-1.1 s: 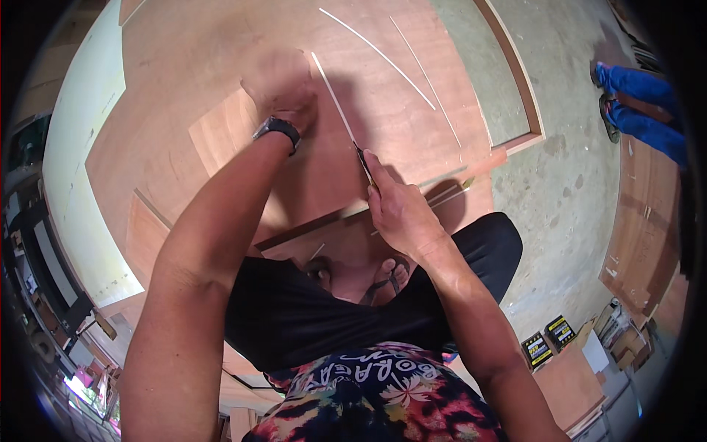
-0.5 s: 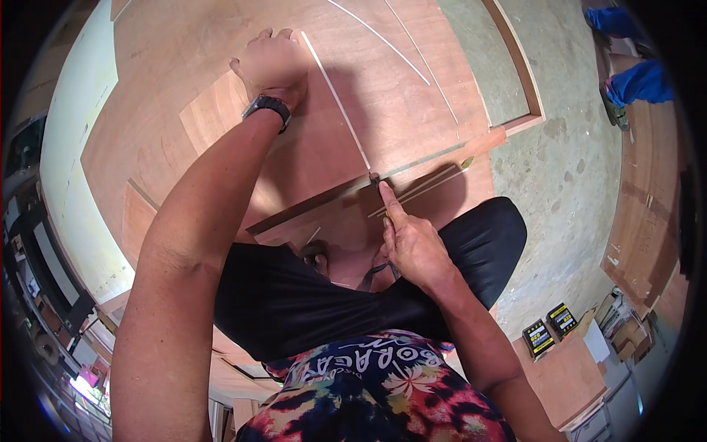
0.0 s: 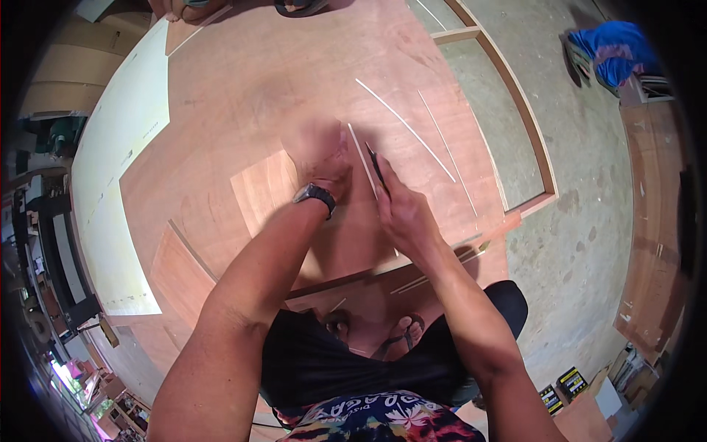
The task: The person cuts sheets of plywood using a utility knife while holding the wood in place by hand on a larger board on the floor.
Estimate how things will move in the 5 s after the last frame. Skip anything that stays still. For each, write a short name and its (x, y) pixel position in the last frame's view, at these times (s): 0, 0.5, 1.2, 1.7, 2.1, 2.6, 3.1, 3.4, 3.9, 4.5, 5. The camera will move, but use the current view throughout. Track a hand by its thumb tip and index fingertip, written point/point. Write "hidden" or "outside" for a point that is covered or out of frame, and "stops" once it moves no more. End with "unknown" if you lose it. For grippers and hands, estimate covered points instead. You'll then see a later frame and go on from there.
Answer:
black and yellow utility knife: (376, 165) (356, 145) (360, 151) (386, 220) (400, 264) (403, 271) (416, 246) (366, 156) (354, 146) (373, 189) (393, 243)
right hand: (381, 191)/(382, 155) (358, 166)/(359, 132) (364, 169)/(367, 139) (393, 244)/(394, 206) (405, 291)/(410, 251) (407, 302)/(412, 264) (420, 276)/(423, 234) (370, 180)/(376, 145) (357, 163)/(360, 133) (379, 213)/(380, 177) (398, 267)/(401, 228)

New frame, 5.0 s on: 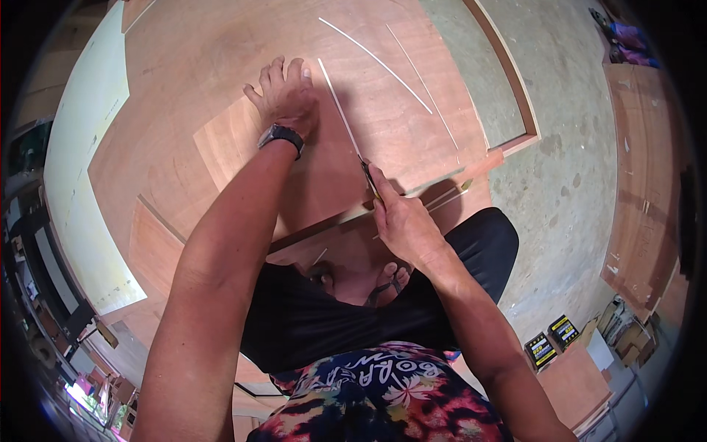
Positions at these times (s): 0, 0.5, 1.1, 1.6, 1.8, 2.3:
black and yellow utility knife: (370, 180) (390, 224) (402, 153) (381, 113) (403, 85) (353, 123)
left hand: (305, 70)/(297, 60) (304, 68)/(295, 57) (330, 78)/(292, 53) (344, 191)/(306, 162) (292, 207)/(254, 201) (276, 199)/(249, 209)
right hand: (378, 206)/(378, 164) (394, 250)/(395, 209) (397, 176)/(414, 162) (378, 140)/(398, 123) (402, 109)/(416, 99) (348, 154)/(360, 146)

